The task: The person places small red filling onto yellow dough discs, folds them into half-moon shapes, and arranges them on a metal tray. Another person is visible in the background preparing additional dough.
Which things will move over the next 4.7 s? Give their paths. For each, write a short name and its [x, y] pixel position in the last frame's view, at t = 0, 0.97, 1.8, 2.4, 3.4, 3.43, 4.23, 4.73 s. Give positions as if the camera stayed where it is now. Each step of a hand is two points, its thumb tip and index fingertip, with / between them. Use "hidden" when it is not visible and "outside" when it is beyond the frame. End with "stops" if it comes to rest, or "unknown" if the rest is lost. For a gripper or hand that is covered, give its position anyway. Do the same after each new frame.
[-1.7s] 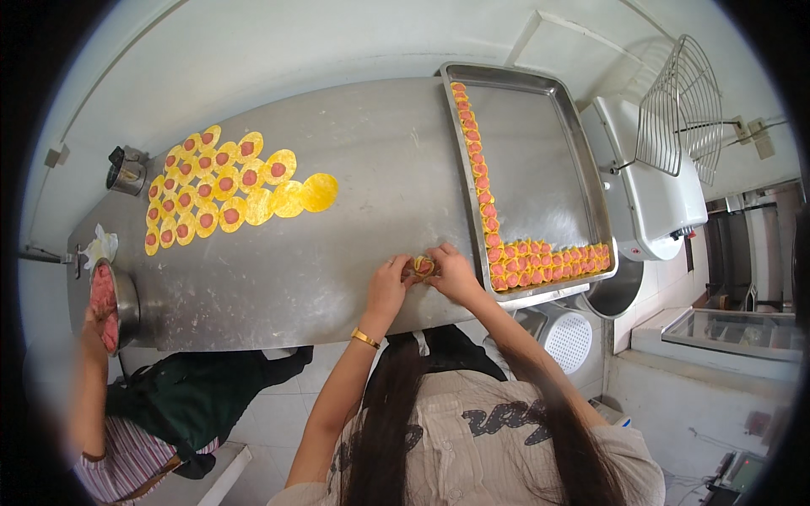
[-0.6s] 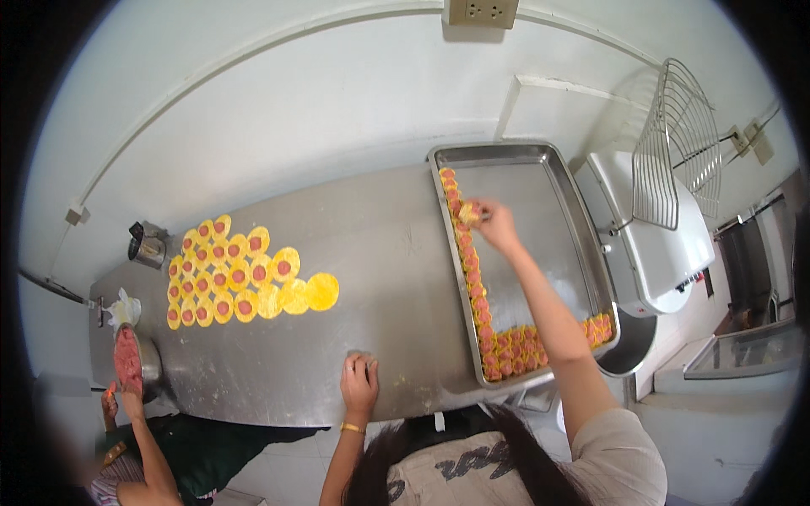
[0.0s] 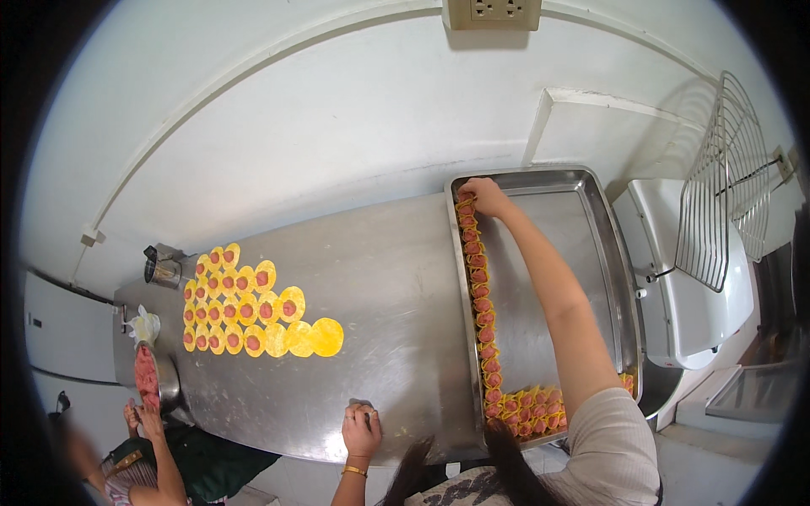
yellow dough wrapper with red filling: [263, 277] [263, 277] [263, 277] [401, 392] [411, 414] [411, 415] [412, 421] [422, 431]
left hand: [375, 413]/[369, 410] [378, 412]/[372, 409] [389, 410]/[384, 405] [397, 391]/[391, 383] [409, 391]/[412, 379] [410, 390]/[414, 378] [421, 407]/[415, 402] [427, 418]/[421, 413]
right hand: [473, 201]/[460, 194] [479, 203]/[461, 192] [306, 275]/[297, 266] [445, 397]/[440, 378] [437, 394]/[436, 379] [436, 394]/[435, 379] [437, 401]/[441, 388] [441, 419]/[438, 406]

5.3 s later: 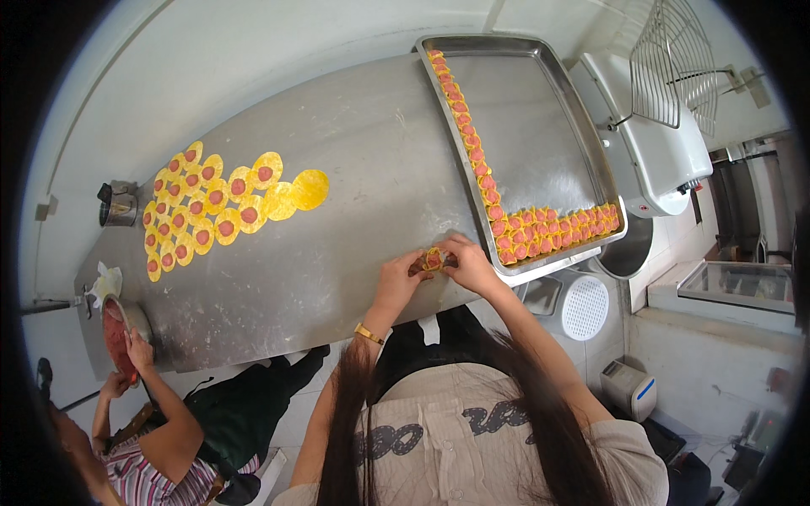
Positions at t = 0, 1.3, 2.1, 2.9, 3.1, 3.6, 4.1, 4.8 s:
yellow dough wrapper with red filling: [433, 261] [435, 256] [434, 247] [433, 246] [434, 249] [438, 245] [434, 237] [450, 59]
left hand: [430, 272]/[422, 257] [433, 266]/[425, 248] [433, 256]/[427, 241] [433, 255]/[423, 241] [433, 258]/[425, 242] [433, 254]/[428, 238] [420, 244]/[412, 237] [381, 208]/[374, 203]
right hand: [448, 262]/[436, 249] [447, 259]/[438, 242] [442, 246]/[435, 234] [444, 249]/[435, 237] [443, 245]/[433, 231] [448, 250]/[442, 232] [441, 242]/[435, 222] [448, 62]/[449, 57]

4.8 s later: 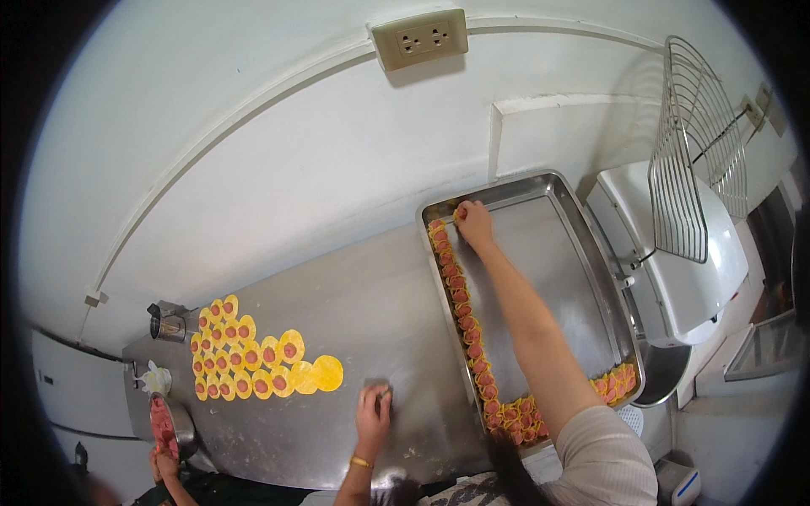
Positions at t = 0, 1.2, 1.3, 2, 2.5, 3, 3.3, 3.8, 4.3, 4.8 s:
yellow dough wrapper with red filling: [459, 215] [445, 217] [445, 216] [438, 216] stops
left hand: [390, 393]/[385, 387] [436, 210]/[427, 229] [435, 210]/[426, 228] [426, 208]/[423, 216] [366, 373]/[371, 371] [377, 399]/[376, 397] [377, 397]/[377, 395] [376, 398]/[377, 397] [376, 395]/[378, 394] [379, 391]/[380, 389]
right hand: [459, 216]/[460, 209] [446, 221]/[446, 210] [446, 220]/[446, 209] [444, 220]/[440, 212] [442, 218]/[436, 212] [452, 219]/[445, 208] [456, 228]/[445, 213] [457, 232]/[449, 217] [499, 279]/[492, 273] [502, 345]/[492, 341]

